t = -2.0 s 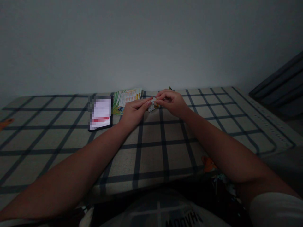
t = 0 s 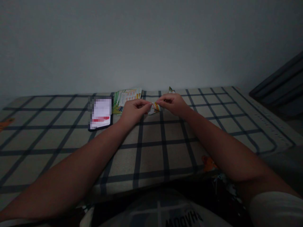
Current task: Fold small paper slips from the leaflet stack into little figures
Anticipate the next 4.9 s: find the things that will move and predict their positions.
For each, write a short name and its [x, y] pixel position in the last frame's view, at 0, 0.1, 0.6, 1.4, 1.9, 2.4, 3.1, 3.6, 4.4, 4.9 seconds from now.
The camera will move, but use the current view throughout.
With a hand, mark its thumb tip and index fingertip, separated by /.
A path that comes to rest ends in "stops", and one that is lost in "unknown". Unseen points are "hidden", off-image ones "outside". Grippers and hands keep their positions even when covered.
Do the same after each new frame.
folded printed paper slip: [154, 108] [155, 110] [156, 120] [157, 101] [155, 104] [156, 104] [157, 104] [157, 104] [155, 104] [155, 103]
left hand: [152, 105]/[151, 106] [153, 107]/[152, 109] [156, 116]/[154, 118] [154, 104]/[153, 104] [153, 107]/[149, 111] [155, 110]/[149, 115] [153, 105]/[150, 115] [153, 105]/[154, 109] [151, 105]/[151, 109] [150, 101]/[150, 107]
right hand: [156, 103]/[156, 105] [155, 105]/[156, 107] [154, 113]/[156, 114] [154, 103]/[158, 105] [153, 108]/[152, 105] [154, 105]/[154, 107] [155, 104]/[155, 104] [155, 104]/[155, 106] [156, 101]/[163, 107] [156, 99]/[163, 106]

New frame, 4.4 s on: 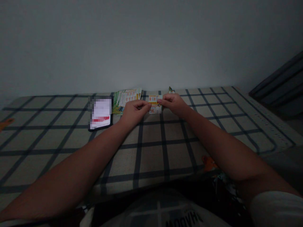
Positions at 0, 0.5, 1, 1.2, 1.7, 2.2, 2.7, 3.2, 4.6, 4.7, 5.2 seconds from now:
folded printed paper slip: [155, 104] [155, 103] [156, 100] [157, 99] [153, 97] [155, 101] [157, 103] [156, 104] [154, 107] [154, 107] [153, 110]
left hand: [151, 105]/[151, 109] [150, 101]/[150, 107] [154, 106]/[152, 95] [153, 104]/[151, 94] [147, 97]/[150, 105] [149, 100]/[152, 107] [152, 102]/[153, 106] [151, 101]/[151, 105] stops
right hand: [156, 101]/[163, 107] [156, 99]/[163, 106] [158, 96]/[161, 103] [159, 96]/[161, 102] [157, 99]/[157, 101] [158, 98]/[155, 100] [157, 99]/[159, 102] [157, 99]/[155, 99] [154, 107]/[156, 108] [153, 107]/[156, 108] [153, 109]/[160, 111]

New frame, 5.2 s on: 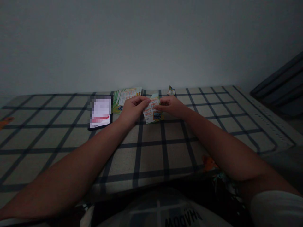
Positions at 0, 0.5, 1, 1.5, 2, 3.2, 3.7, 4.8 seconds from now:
folded printed paper slip: [152, 109] [152, 109] [152, 110] [152, 111] [154, 105] [152, 106] [157, 105] [152, 102]
left hand: [151, 101]/[150, 103] [151, 100]/[151, 104] [150, 102]/[150, 104] [151, 100]/[150, 102] [153, 101]/[151, 105] [148, 101]/[149, 103] [154, 103]/[154, 104] [149, 98]/[145, 98]
right hand: [153, 108]/[160, 110] [153, 108]/[161, 110] [153, 109]/[159, 111] [152, 110]/[158, 112] [154, 104]/[158, 105] [156, 104]/[155, 102] [159, 103]/[155, 102] [156, 101]/[156, 101]

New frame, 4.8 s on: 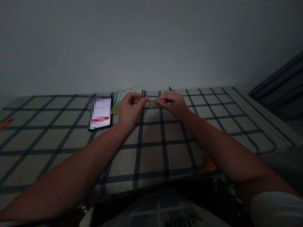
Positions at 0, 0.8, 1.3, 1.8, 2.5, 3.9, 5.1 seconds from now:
folded printed paper slip: [152, 103] [155, 102] [155, 102] [154, 106] [149, 108] [153, 112] [154, 109]
left hand: [149, 99]/[146, 100] [150, 100]/[151, 99] [152, 101]/[150, 102] [154, 102]/[150, 103] [149, 99]/[149, 101] [155, 107]/[154, 108] [156, 108]/[154, 113]
right hand: [156, 102]/[156, 103] [157, 101]/[158, 100] [157, 100]/[160, 102] [156, 102]/[158, 100] [156, 105]/[151, 103] [154, 112]/[155, 111] [154, 112]/[159, 115]

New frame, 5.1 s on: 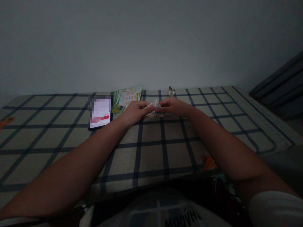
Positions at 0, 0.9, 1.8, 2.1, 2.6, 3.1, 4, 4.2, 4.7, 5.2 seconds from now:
folded printed paper slip: [154, 108] [153, 109] [155, 112] [156, 112] [154, 109] [152, 106] [150, 103] [151, 102] [154, 104] [159, 112]
left hand: [156, 107]/[154, 112] [156, 114]/[152, 116] [158, 117]/[155, 118] [158, 116]/[156, 117] [157, 111]/[156, 113] [155, 108]/[154, 109] [153, 103]/[151, 106] [153, 103]/[151, 105] [152, 100]/[152, 107] [158, 114]/[156, 102]
right hand: [154, 111]/[158, 114] [155, 111]/[160, 113] [156, 106]/[160, 108] [156, 105]/[161, 107] [156, 105]/[157, 109] [155, 106]/[158, 109] [157, 104]/[159, 108] [157, 103]/[158, 107] [158, 101]/[160, 103] [159, 106]/[158, 108]

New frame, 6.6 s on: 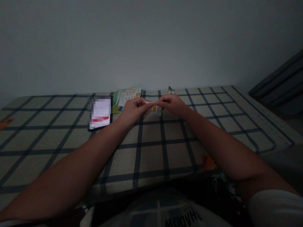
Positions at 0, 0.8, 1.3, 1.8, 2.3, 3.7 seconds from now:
folded printed paper slip: [155, 108] [152, 108] [150, 110] [152, 108] [150, 108] [149, 109]
right hand: [154, 104]/[157, 107] [155, 103]/[153, 105] [153, 111]/[151, 109] [156, 106]/[156, 109] [155, 105]/[155, 104] [157, 108]/[161, 108]

